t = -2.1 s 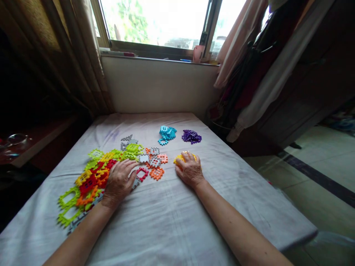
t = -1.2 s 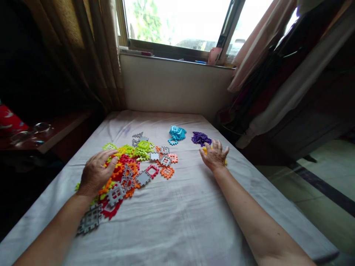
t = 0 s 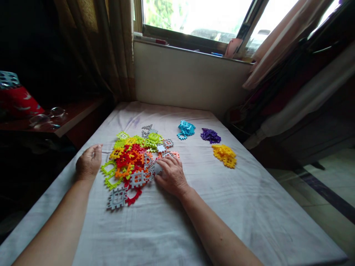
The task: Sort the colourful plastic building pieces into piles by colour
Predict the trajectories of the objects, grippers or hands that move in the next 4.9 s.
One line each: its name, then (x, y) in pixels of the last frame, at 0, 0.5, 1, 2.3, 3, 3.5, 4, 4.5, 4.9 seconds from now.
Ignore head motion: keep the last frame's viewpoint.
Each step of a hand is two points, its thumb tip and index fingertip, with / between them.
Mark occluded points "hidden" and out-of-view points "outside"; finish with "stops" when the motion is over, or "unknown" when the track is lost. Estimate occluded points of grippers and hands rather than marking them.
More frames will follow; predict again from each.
solid grey square piece: (158, 169) (193, 156) (193, 156) hidden hidden hidden hidden hidden hidden
grey window piece: (166, 154) (166, 154) (166, 158) (195, 155) hidden hidden hidden hidden hidden
grey window piece: (138, 179) (138, 179) (138, 179) (138, 179) (138, 179) (138, 179) (155, 172) (197, 157) hidden
grey lattice piece: (148, 174) (148, 174) (148, 174) (150, 172) (191, 153) (189, 154) hidden hidden hidden
left hand: (99, 147)/(100, 146) (103, 149)/(104, 147) (104, 150)/(105, 148) stops
right hand: (156, 175)/(156, 162) (192, 160)/(194, 152) (166, 161)/(168, 154) (150, 185)/(149, 170) (189, 155)/(195, 151) (152, 174)/(152, 166) (153, 174)/(153, 163) (194, 161)/(198, 155) (182, 162)/(183, 159)

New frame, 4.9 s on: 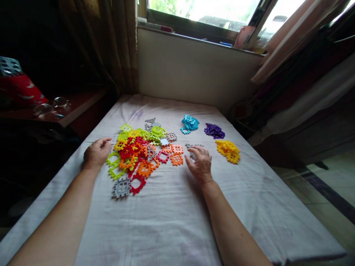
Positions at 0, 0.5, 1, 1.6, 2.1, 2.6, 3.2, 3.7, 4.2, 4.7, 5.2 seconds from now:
grey window piece: (121, 188) (121, 185) (210, 158) (209, 158) (206, 156) hidden hidden hidden hidden hidden hidden
grey lattice piece: (151, 152) (151, 152) (151, 152) (151, 152) (151, 152) (195, 144) hidden hidden hidden hidden hidden
small pale grey square piece: (164, 141) (164, 141) (164, 141) (164, 141) (164, 141) (164, 141) (164, 141) (164, 141) (164, 141) (164, 141) (180, 140)
small grey window piece: (171, 137) (171, 137) (171, 137) (171, 137) (171, 137) (171, 137) (171, 137) (171, 137) (192, 142) hidden hidden
right hand: (185, 156)/(186, 152) (125, 198)/(126, 182) (201, 154)/(205, 152) (204, 158)/(205, 155) (146, 163)/(152, 154) (190, 147)/(195, 144) (184, 143)/(186, 140) (171, 138)/(174, 138) (189, 139)/(191, 139) (180, 144)/(182, 141) (179, 145)/(181, 140)

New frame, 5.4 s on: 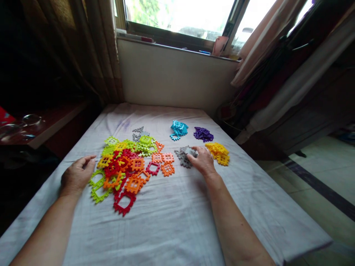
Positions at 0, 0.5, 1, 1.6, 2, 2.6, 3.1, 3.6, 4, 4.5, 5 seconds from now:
lime green square piece: (148, 143) (148, 143) (132, 154) (132, 157) stops
small grey square piece: hidden hidden (141, 140) (141, 142) (164, 138) (190, 153) (190, 153) (190, 153) hidden hidden hidden
small grey square piece: hidden hidden hidden hidden (144, 141) (144, 141) (144, 141) (145, 140) (188, 149) hidden hidden
right hand: (188, 155)/(190, 149) (159, 143)/(161, 137) (126, 165)/(131, 154) (141, 147)/(139, 140) (166, 143)/(167, 139) (195, 148)/(194, 151) (159, 144)/(159, 141) (147, 145)/(148, 141) (188, 152)/(190, 146) (179, 147)/(179, 142) (143, 139)/(146, 134)

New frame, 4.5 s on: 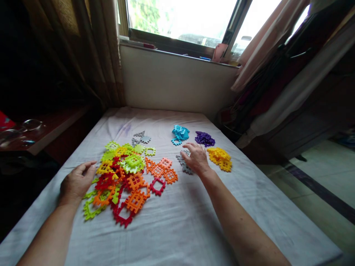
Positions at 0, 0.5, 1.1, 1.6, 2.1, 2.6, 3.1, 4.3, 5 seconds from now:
small grey square piece: (145, 139) (145, 140) (197, 150) (204, 167) (203, 167) hidden hidden hidden hidden
grey triangle piece: (140, 134) (140, 134) (140, 134) (140, 134) (140, 134) (141, 137) (182, 146) hidden hidden
small grey triangle piece: (135, 141) (135, 141) (135, 141) (135, 141) (135, 141) (135, 141) (135, 141) (133, 141) (189, 157)
right hand: (181, 152)/(181, 147) (144, 144)/(147, 138) (195, 157)/(199, 148) (204, 168)/(206, 160) (155, 145)/(153, 137) (139, 138)/(143, 134) (177, 147)/(181, 144) (132, 143)/(137, 139) (188, 159)/(188, 152)

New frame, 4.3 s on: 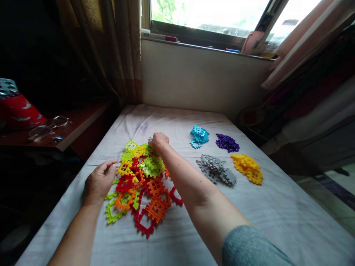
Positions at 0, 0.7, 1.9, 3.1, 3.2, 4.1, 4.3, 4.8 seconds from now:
small grey triangle piece: (151, 140) (213, 163) hidden hidden hidden hidden hidden hidden
bunch of grey pieces: (216, 170) (216, 170) (212, 167) (193, 156) (191, 155) (173, 136) (172, 137) (172, 134)
left hand: (113, 165)/(116, 162) (113, 165)/(114, 161) (183, 167)/(180, 154) (188, 169)/(180, 159) (186, 168)/(179, 159) (168, 145)/(164, 133) (173, 150)/(166, 131) (177, 143)/(167, 129)
right hand: (150, 142)/(154, 139) (212, 165)/(210, 157) (209, 176)/(218, 157) (188, 165)/(195, 150) (187, 165)/(193, 149) (182, 139)/(183, 131) (192, 146)/(191, 143) (185, 138)/(182, 140)

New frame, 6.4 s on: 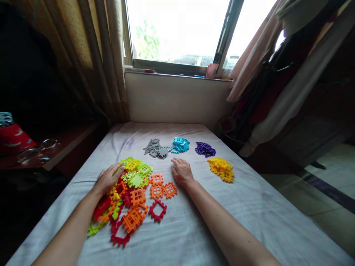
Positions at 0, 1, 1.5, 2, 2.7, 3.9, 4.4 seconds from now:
heap of mixed-colour pieces: (126, 194) (141, 196) (143, 192) (144, 191) (142, 189) stops
orange window piece: (133, 218) (145, 213) (155, 203) (155, 203) (155, 203) (157, 205) (200, 183)
left hand: (121, 167)/(122, 164) (130, 208)/(123, 183) (147, 216)/(143, 193) (145, 218)/(145, 214) (123, 208)/(126, 206) (131, 219)/(134, 209) (136, 221)/(138, 209)
right hand: (173, 167)/(170, 160) (158, 217)/(160, 192) (175, 194)/(171, 190) (175, 199)/(171, 195) (175, 200)/(171, 196) (160, 214)/(158, 211) (202, 185)/(200, 184)

